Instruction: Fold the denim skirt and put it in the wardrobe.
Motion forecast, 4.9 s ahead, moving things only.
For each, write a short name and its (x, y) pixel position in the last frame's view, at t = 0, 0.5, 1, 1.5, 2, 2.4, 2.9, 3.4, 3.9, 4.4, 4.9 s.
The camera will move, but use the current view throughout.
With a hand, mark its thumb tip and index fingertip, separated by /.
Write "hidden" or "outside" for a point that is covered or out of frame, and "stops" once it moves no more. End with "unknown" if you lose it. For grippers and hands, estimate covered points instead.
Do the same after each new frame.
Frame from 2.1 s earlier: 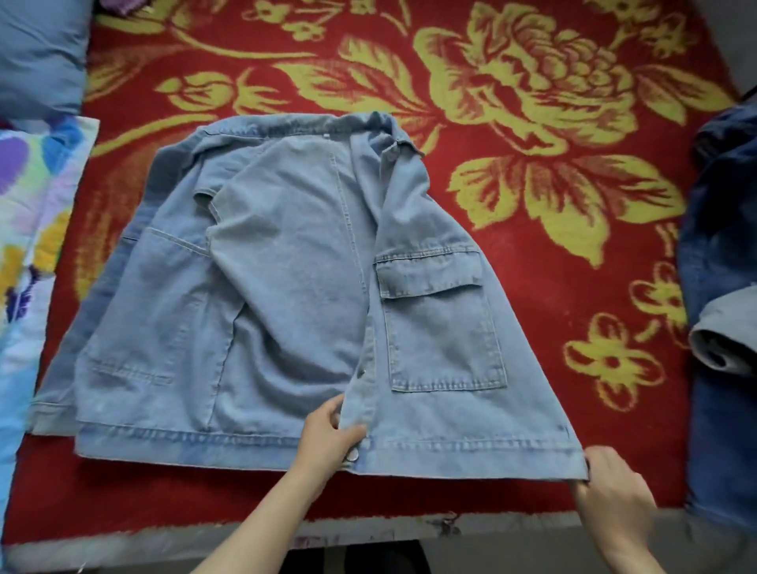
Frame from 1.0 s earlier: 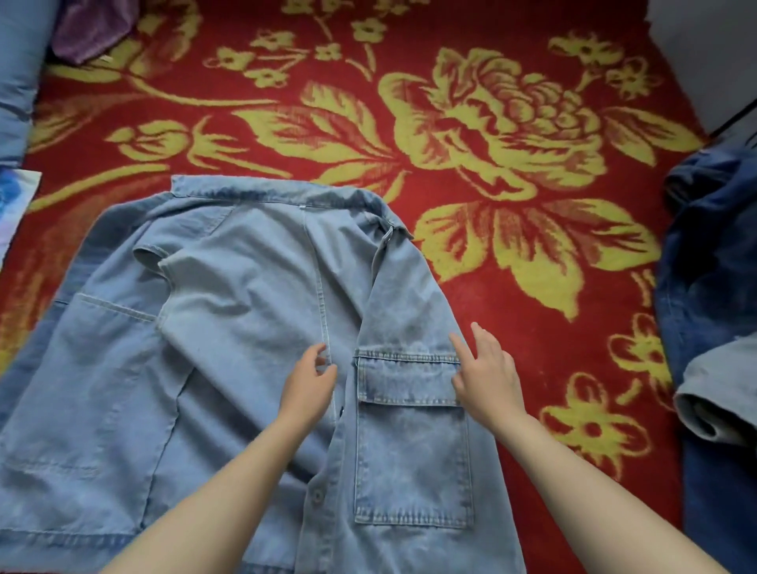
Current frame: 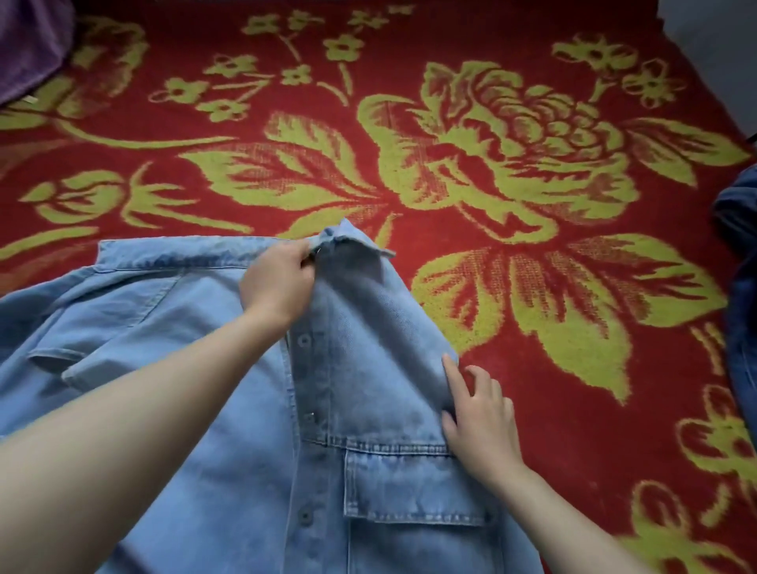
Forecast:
light blue sleeveless denim vest: (254, 456) (264, 467) (280, 477) (291, 469) (313, 449) (293, 426) (312, 445) (315, 402) (305, 407) (296, 399) (288, 390)
left hand: (304, 256)/(314, 247) (313, 338)/(300, 343) (395, 279)/(369, 238) (356, 281)/(331, 280) (353, 267)/(297, 228) (395, 392)/(386, 346) (343, 318)/(313, 277) (326, 307)/(309, 303) (329, 314)/(310, 301) (292, 322)/(292, 298) (288, 325)/(294, 296)
right hand: (443, 402)/(446, 346) (455, 409)/(479, 384) (443, 476)/(421, 471) (406, 544)/(426, 484) (511, 469)/(523, 421) (451, 474)/(461, 452) (465, 299)/(473, 291) (428, 250)/(429, 254) (426, 257)/(399, 218) (385, 227)/(379, 218) (370, 244)/(358, 235)

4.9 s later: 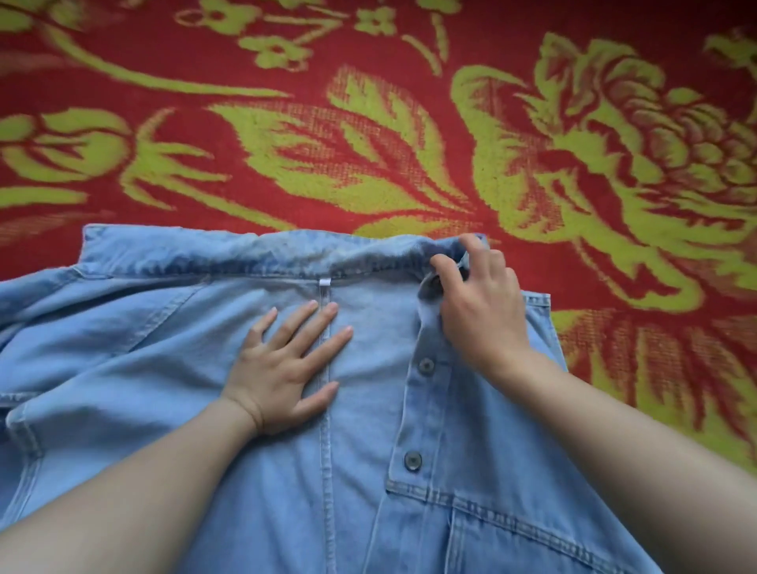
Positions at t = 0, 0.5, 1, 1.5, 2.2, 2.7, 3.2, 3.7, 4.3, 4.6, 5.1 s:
light blue sleeveless denim vest: (325, 485) outside outside outside outside outside outside outside outside outside (357, 573)
left hand: (331, 379)/(340, 332) (207, 497)/(202, 422) outside outside outside outside outside outside outside/(177, 546) (217, 504)/(211, 439) (142, 373)/(161, 365)
right hand: (466, 290)/(445, 269) (371, 538)/(362, 466) outside outside outside outside outside outside outside (389, 422)/(403, 369) (364, 322)/(360, 345)

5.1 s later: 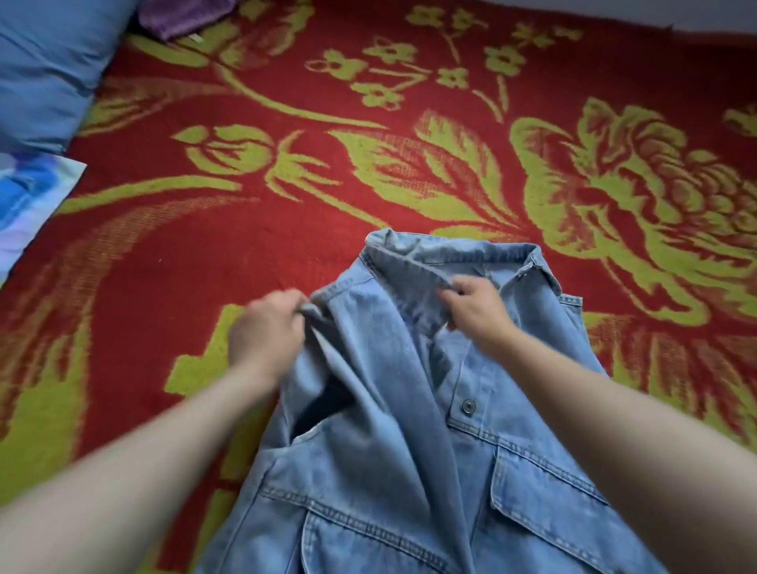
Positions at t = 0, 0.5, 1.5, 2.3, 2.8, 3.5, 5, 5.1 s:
light blue sleeveless denim vest: (432, 462) (400, 449) (386, 447) (426, 477) (438, 474) (435, 426) (427, 512) (426, 512)
left hand: (295, 304)/(301, 303) (274, 284)/(263, 263) (249, 247)/(218, 238) (386, 327)/(373, 258) (379, 299)/(352, 299) (418, 245)/(416, 226) outside/(263, 511) outside
right hand: (442, 294)/(442, 306) (397, 254)/(403, 265) (381, 244)/(374, 248) (487, 362)/(494, 322) (553, 303)/(579, 270) (482, 269)/(483, 254) outside outside

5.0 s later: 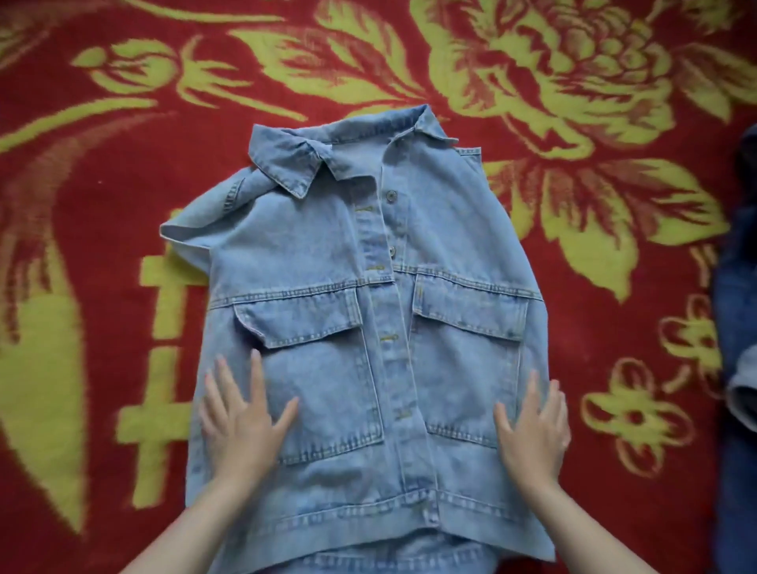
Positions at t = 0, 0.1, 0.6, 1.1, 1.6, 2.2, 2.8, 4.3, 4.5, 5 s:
light blue sleeveless denim vest: (373, 331) (374, 335) (377, 356) (356, 377) (347, 382) (348, 387) (271, 398) (263, 400) (250, 414) (227, 223)
left hand: (295, 390)/(245, 350) (318, 441)/(260, 402) (185, 544)/(165, 528) outside/(158, 557) outside outside (108, 544)/(110, 526) outside outside/(136, 554) (125, 242)/(54, 219)
right hand: (498, 407)/(535, 375) (507, 445)/(562, 430) (564, 518)/(571, 520) (555, 543)/(553, 533) (518, 512)/(529, 475) (516, 522)/(533, 490) outside outside outside/(362, 549) (331, 199)/(380, 171)

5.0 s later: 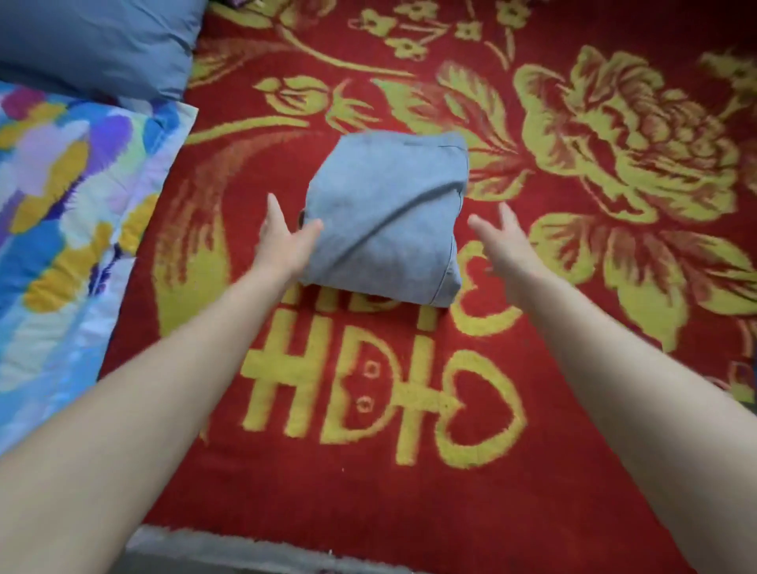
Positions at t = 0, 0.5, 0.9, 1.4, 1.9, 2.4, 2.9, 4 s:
light blue sleeveless denim vest: (384, 219) (384, 214) (391, 216) (398, 238) (401, 319) (403, 324) (408, 336) (406, 341)
left hand: (321, 219)/(272, 195) (348, 299)/(361, 227) (333, 293)/(342, 237) (330, 287)/(324, 295) (315, 377)/(294, 369) (292, 378)/(302, 376) (374, 436)/(374, 377) (351, 420)/(370, 390)
right hand: (464, 215)/(495, 202) (411, 297)/(400, 239) (417, 309)/(405, 253) (461, 327)/(443, 291) (452, 450)/(443, 403) (469, 386)/(468, 386) (440, 418)/(439, 385) (445, 433)/(424, 415)

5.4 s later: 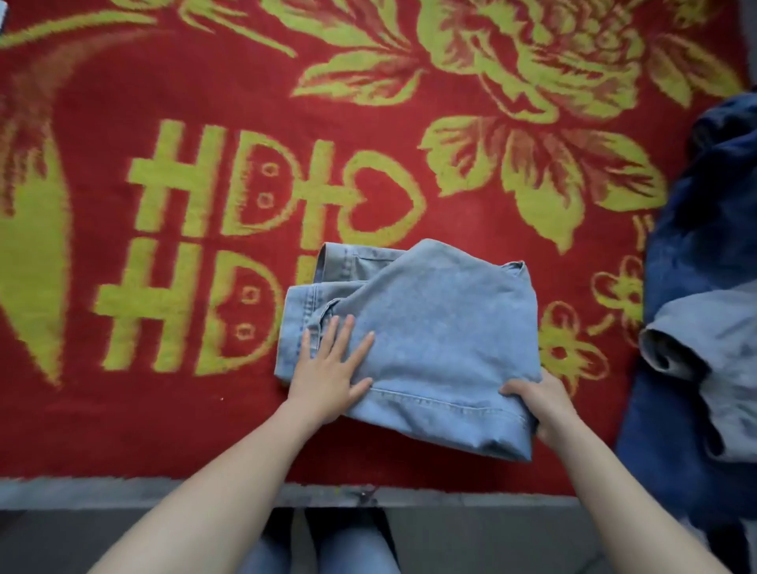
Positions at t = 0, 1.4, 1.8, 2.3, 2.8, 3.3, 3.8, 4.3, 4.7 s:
light blue sleeveless denim vest: (414, 343) (342, 325) (343, 321) outside hidden hidden hidden hidden hidden
left hand: (372, 376)/(369, 329) (310, 444)/(331, 391) (325, 408)/(316, 356) outside unknown
right hand: (500, 394)/(497, 371) (372, 358)/(347, 359) (364, 344)/(353, 355) outside unknown

